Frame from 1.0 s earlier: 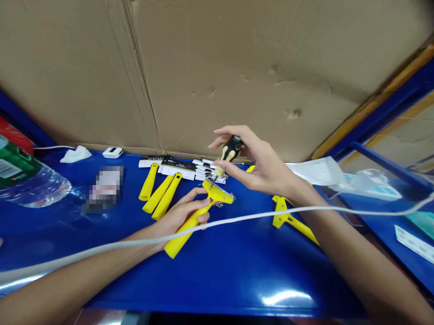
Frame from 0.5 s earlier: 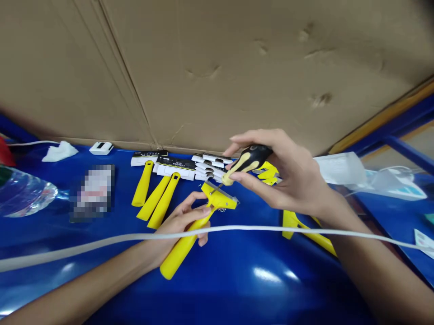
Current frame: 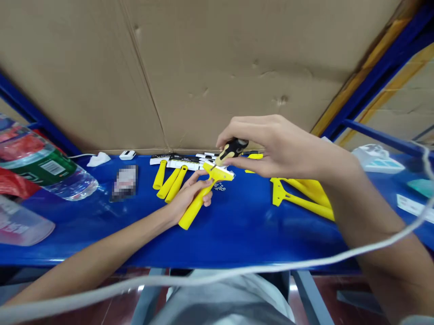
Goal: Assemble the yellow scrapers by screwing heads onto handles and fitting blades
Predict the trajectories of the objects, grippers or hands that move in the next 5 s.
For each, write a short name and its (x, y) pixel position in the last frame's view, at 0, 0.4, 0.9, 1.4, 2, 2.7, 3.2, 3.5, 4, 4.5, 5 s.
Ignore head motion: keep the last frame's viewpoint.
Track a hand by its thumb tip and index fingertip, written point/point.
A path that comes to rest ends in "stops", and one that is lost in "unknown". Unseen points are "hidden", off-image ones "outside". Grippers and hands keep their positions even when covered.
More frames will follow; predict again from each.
black and cream screwdriver: (227, 153) (219, 152) (218, 152) (226, 151) (226, 150) (224, 149) (227, 146) (228, 146) (226, 147) (224, 150) (224, 150)
right hand: (229, 160)/(219, 157) (224, 157)/(215, 154) (213, 152)/(218, 150) (225, 160)/(227, 150) (227, 160)/(224, 150) (224, 156)/(222, 146) (229, 156)/(221, 149) (226, 153)/(225, 149) (222, 155)/(224, 151) (219, 160)/(220, 155) (220, 162)/(219, 156)

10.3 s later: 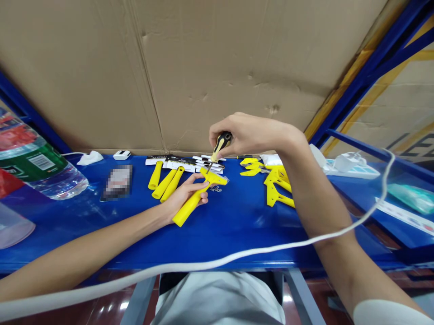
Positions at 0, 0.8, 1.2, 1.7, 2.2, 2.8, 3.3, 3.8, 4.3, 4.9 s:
yellow scraper with blade: (195, 198) (195, 198) (195, 197) (194, 186) (191, 183) (190, 184) (191, 185) (192, 188) (198, 147) (243, 133)
black and cream screwdriver: (218, 147) (221, 147) (232, 157) (263, 180) (250, 193) stops
black and white card sleeve: hidden hidden hidden hidden hidden (215, 148) (239, 149) (234, 155) (232, 163) (234, 160)
left hand: (211, 183)/(206, 177) (212, 183)/(206, 177) (210, 182)/(204, 175) (207, 176)/(199, 165) (201, 170)/(195, 162) (202, 171)/(198, 164) (201, 173)/(198, 166) (203, 174)/(198, 168) (204, 136)/(197, 118) (254, 131)/(245, 114)
right hand: (216, 158)/(217, 151) (213, 156)/(223, 151) (225, 165)/(232, 156) (251, 176)/(250, 171) (230, 168)/(237, 168) (218, 154)/(229, 151) (250, 151)/(261, 145) (256, 143)/(250, 158) (241, 166)/(237, 152) (251, 160)/(242, 148)

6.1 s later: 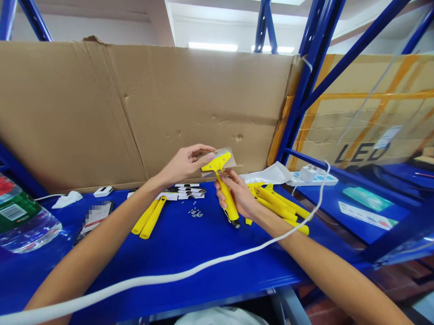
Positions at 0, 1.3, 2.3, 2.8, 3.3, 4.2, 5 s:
yellow scraper with blade: (224, 187) (214, 195) (211, 197) (211, 200) (176, 205) (146, 213) (146, 214)
black and white card sleeve: (220, 162) (202, 170) (198, 174) (197, 176) (175, 180) (159, 191) (164, 192)
left hand: (217, 155)/(216, 151) (203, 163)/(205, 156) (195, 169)/(194, 167) (193, 167)/(197, 172) (178, 179)/(185, 174) (160, 190)/(167, 187) (163, 179)/(163, 178)
right hand: (219, 175)/(221, 174) (208, 192)/(204, 172) (205, 198)/(200, 178) (204, 202)/(196, 180) (197, 214)/(190, 197) (222, 197)/(228, 193) (255, 181)/(254, 174)

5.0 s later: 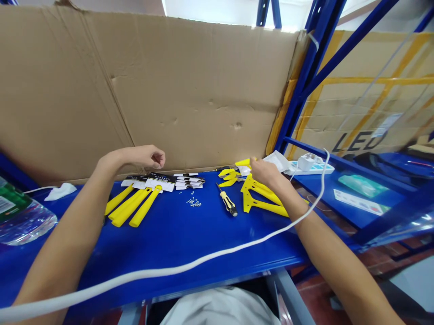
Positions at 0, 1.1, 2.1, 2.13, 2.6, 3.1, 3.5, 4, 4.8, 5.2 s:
yellow scraper handle: (247, 164) (189, 177) (164, 173) (164, 174) (167, 175) (182, 182) (192, 226) (204, 231) (198, 244) (177, 243)
metal scraper blade: hidden hidden hidden hidden (228, 172) (231, 156) (208, 174) (199, 189) (201, 202) (199, 209)
small yellow clamp plate: hidden hidden (226, 174) (226, 175) (229, 164) (234, 150) (212, 172) (206, 183) (201, 190) (198, 195)
left hand: (159, 169)/(159, 169) (184, 156)/(184, 158) (163, 146)/(163, 150) (163, 144)/(162, 150) (165, 148)/(165, 151) (183, 157)/(182, 159) (193, 189)/(192, 194) (189, 194)/(194, 196) (196, 207)/(200, 204) (201, 209)/(204, 210)
right hand: (253, 170)/(252, 163) (229, 171)/(225, 168) (224, 178)/(228, 175) (224, 178)/(229, 176) (225, 167)/(232, 169) (229, 151)/(231, 154) (209, 174)/(210, 172) (198, 188)/(205, 182) (196, 200)/(198, 194) (195, 205)/(196, 199)

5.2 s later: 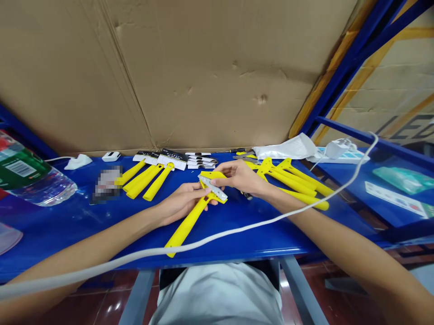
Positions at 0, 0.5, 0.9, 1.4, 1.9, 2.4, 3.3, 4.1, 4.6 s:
metal scraper blade: (214, 189) (212, 188) (213, 189) (213, 189) (212, 187) (214, 190) (219, 187) (214, 182) (205, 178)
small yellow clamp plate: (213, 175) (221, 168) (226, 160) (223, 157) (202, 177) (201, 179) (206, 181) (208, 185) (210, 187)
left hand: (216, 189)/(218, 191) (215, 188)/(213, 193) (216, 189)/(214, 194) (214, 188)/(213, 193) (208, 185)/(210, 182) (211, 185)/(213, 185) (210, 186)/(213, 185) (211, 186)/(214, 187) (214, 190)/(216, 190)
right hand: (210, 185)/(210, 179) (212, 170)/(214, 154) (225, 150)/(221, 152) (227, 150)/(235, 151) (209, 174)/(219, 177) (206, 183)/(213, 176) (207, 179)/(207, 179) (207, 179)/(209, 181) (207, 182)/(210, 183)

